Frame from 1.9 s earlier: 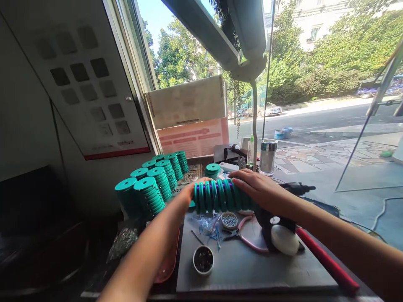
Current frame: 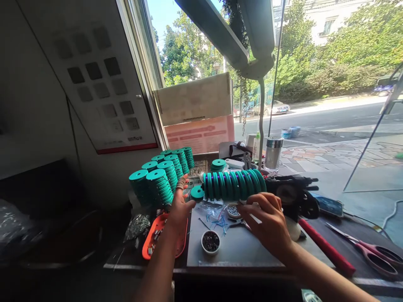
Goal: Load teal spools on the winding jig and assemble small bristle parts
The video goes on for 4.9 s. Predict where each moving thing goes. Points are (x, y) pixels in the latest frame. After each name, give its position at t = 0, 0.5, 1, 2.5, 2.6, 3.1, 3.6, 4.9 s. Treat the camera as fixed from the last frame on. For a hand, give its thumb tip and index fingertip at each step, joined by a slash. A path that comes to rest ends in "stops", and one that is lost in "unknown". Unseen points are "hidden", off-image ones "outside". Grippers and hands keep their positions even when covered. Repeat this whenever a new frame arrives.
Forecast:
left hand: (199, 203)/(189, 178) (232, 204)/(232, 170) (236, 201)/(233, 177) (231, 198)/(226, 190) (231, 197)/(227, 189) (238, 197)/(228, 189) (237, 198)/(230, 186) (232, 181)/(229, 186)
right hand: (241, 207)/(240, 211) (240, 208)/(238, 212) (235, 180)/(233, 169) (237, 198)/(229, 176) (236, 201)/(228, 175) (241, 202)/(236, 182) (242, 195)/(238, 189) (238, 203)/(226, 177)

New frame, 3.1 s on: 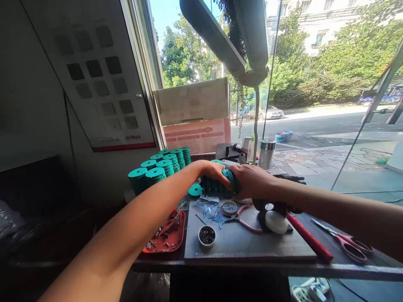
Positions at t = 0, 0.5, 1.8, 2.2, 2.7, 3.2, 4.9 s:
left hand: (234, 191)/(224, 185) (233, 192)/(226, 183) (229, 177)/(226, 182) (227, 181)/(227, 167) (234, 197)/(221, 176) (232, 197)/(222, 174) (207, 183)/(209, 180)
right hand: (236, 196)/(232, 179) (237, 189)/(234, 185) (233, 197)/(223, 174) (231, 194)/(227, 176) (228, 196)/(229, 177) (232, 193)/(229, 175) (248, 205)/(247, 193)

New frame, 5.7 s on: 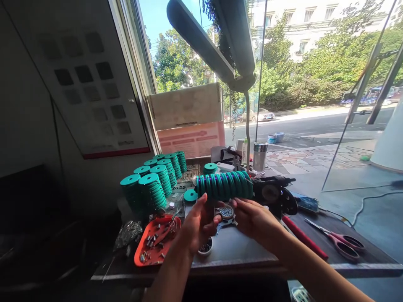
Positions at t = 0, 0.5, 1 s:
left hand: (205, 194)/(224, 205) (218, 211)/(218, 222) (220, 216)/(218, 230)
right hand: (233, 198)/(236, 208) (238, 211)/(241, 223) (234, 205)/(232, 210)

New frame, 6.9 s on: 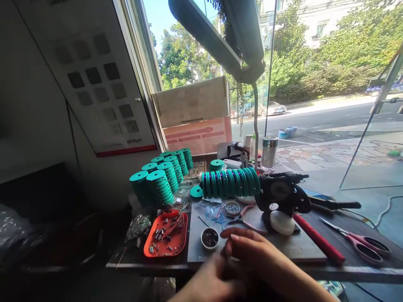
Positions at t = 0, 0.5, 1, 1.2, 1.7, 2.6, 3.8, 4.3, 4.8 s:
black crank handle of the winding jig: (345, 205) (345, 205) (345, 205) (345, 205) hidden hidden (323, 190) (337, 193) (310, 179)
left hand: (249, 292)/(251, 296) (223, 252)/(229, 238) (262, 294)/outside (259, 287)/outside (257, 285)/outside (253, 285)/(257, 300) (259, 287)/(263, 301) unknown

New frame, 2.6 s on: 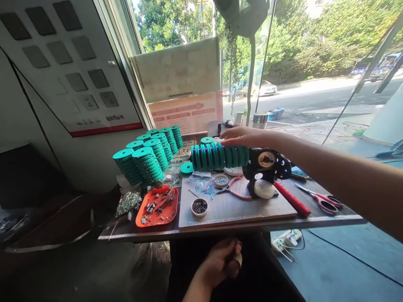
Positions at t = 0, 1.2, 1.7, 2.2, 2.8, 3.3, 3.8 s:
black crank handle of the winding jig: hidden (303, 156) (315, 158) (291, 149) (307, 153) (322, 158) (322, 158)
right hand: (221, 142)/(221, 142) (285, 155)/(286, 151) (257, 184)/(256, 189) (280, 161)/(280, 151) (266, 142)/(270, 139) (211, 161)/(208, 141) (213, 160)/(210, 140)

